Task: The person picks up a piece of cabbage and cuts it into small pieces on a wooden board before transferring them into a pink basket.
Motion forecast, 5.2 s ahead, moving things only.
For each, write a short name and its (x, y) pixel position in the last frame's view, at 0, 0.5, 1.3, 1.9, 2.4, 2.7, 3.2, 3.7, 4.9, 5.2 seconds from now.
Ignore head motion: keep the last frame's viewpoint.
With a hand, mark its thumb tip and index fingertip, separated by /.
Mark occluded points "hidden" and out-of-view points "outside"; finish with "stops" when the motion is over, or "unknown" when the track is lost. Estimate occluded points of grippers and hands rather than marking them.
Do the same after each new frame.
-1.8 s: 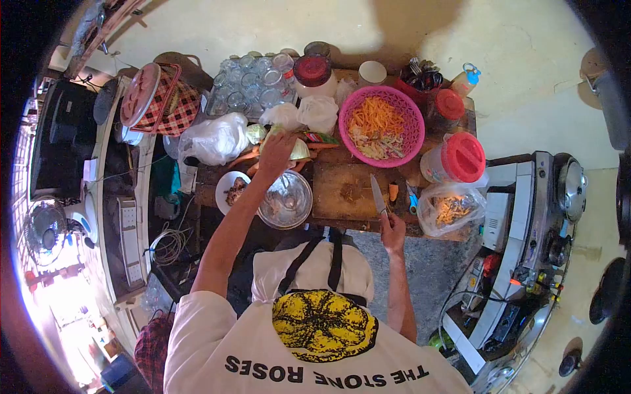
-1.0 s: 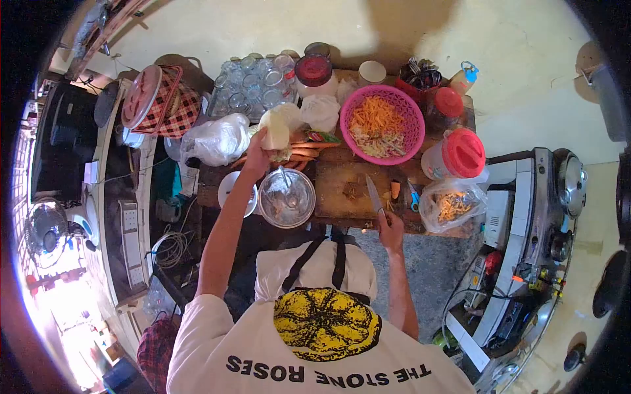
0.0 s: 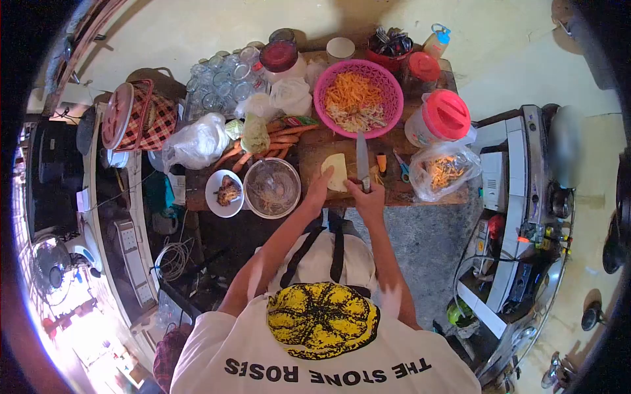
kitchen knife: (363, 161) (366, 165) (347, 176) (341, 181) (340, 185) (339, 186) (338, 186) (354, 184) stops
left hand: (330, 168)/(331, 164) (340, 176)/(330, 170) (334, 173)/(322, 168) (329, 176)/(323, 173) (329, 175)/(324, 170) (330, 176)/(324, 170) (329, 176)/(323, 170) (329, 176)/(321, 163) (342, 178)/(340, 172) (341, 177)/(340, 172)
right hand: (349, 182)/(353, 186) (362, 187)/(366, 193) (352, 192)/(353, 199) (344, 202)/(351, 203) (341, 205)/(349, 206) (341, 205)/(349, 207) (340, 205)/(348, 206) (350, 200)/(354, 203) stops

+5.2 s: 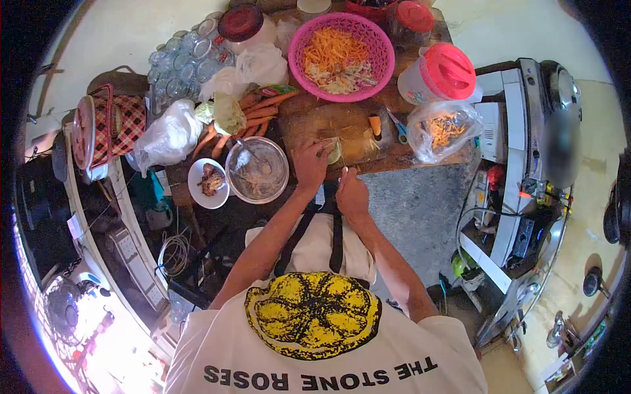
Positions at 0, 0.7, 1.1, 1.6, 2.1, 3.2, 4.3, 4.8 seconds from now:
kitchen knife: (342, 154) (339, 146) (344, 149) (355, 143) (348, 148) (353, 148) (332, 145) (333, 148)
pale cabbage wedge: (332, 151) (331, 149) (332, 150) (333, 151) (333, 153) (326, 139) stops
left hand: (331, 149)/(329, 142) (332, 149)/(330, 143) (330, 148)/(328, 142) (330, 149)/(327, 143) (326, 151)/(325, 145) (327, 150)/(309, 129) (323, 140)/(315, 129) (320, 139)/(312, 134)
right hand: (343, 172)/(349, 178) (341, 167)/(349, 169) (348, 169)/(354, 172) (359, 164)/(360, 168) (356, 168)/(354, 173) (358, 166)/(357, 173) (338, 166)/(346, 169) (338, 168)/(347, 170)

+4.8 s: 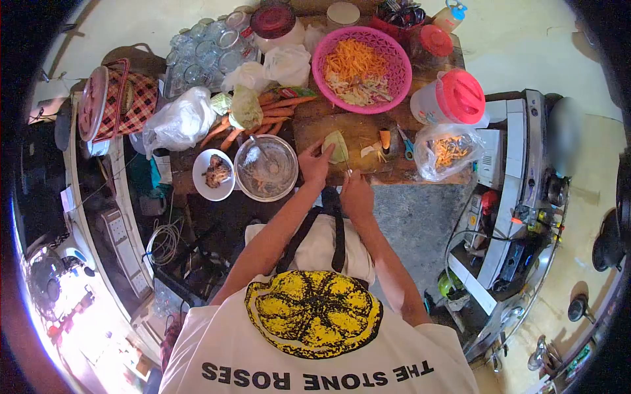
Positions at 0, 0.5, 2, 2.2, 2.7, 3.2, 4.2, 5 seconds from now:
kitchen knife: (344, 156) (342, 155) (341, 151) (341, 150) (342, 152) (340, 148) (342, 153) (358, 159)
right hand: (346, 175)/(354, 178) (342, 175)/(352, 177) (342, 171)/(350, 174) (343, 170)/(351, 173) (346, 172)/(351, 175) (343, 167)/(348, 171) (348, 174)/(353, 180) (360, 181)/(365, 183)

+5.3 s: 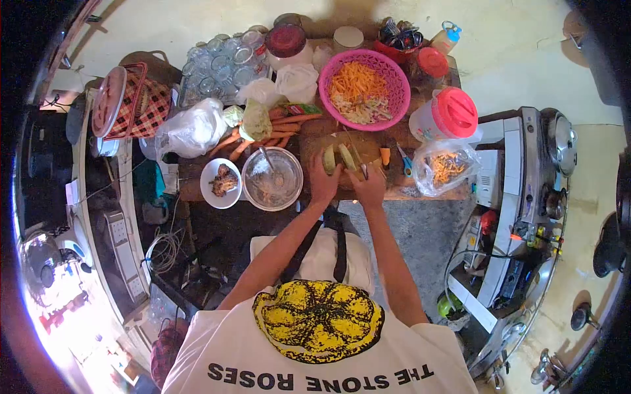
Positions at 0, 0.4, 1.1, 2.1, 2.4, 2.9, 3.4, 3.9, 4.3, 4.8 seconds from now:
kitchen knife: (358, 158) (364, 147) (358, 151) (354, 153) (353, 165) (370, 176) (366, 163) (358, 164) (358, 167) (352, 169)
pale cabbage wedge: (347, 157) (352, 159) (341, 167) (335, 161) stops
pale cabbage half-wedge: (329, 160) (329, 158) (305, 116) (292, 122) stops
left hand: (338, 165)/(321, 149) (332, 165)/(322, 151) (304, 126)/(298, 108) (299, 130)/(299, 123) (329, 156)/(327, 144) (345, 175)/(333, 152) (341, 175)/(338, 150) (341, 176)/(337, 151) (338, 174)/(340, 153) (342, 171)/(334, 151)
right hand: (353, 170)/(364, 169) (357, 167)/(366, 171) (348, 174)/(357, 175) (338, 173)/(347, 177) (348, 185)/(352, 190) (364, 194)/(361, 200) (362, 182)/(361, 190) (362, 181)/(361, 186) (369, 183)/(362, 193) (359, 187)/(358, 192)

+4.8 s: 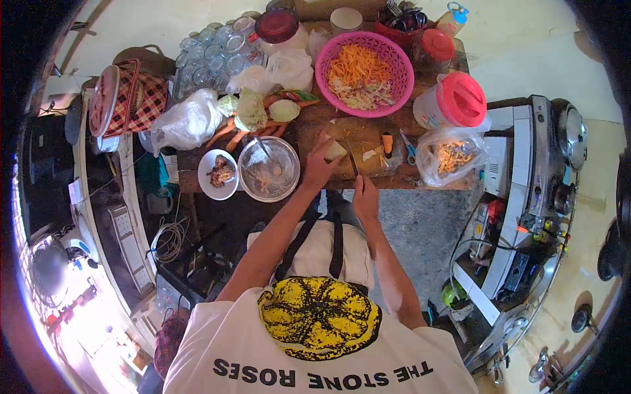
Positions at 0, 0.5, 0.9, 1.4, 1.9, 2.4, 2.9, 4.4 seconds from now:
right hand: (359, 177)/(358, 181) (360, 178)/(360, 185) (354, 177)/(355, 184) stops

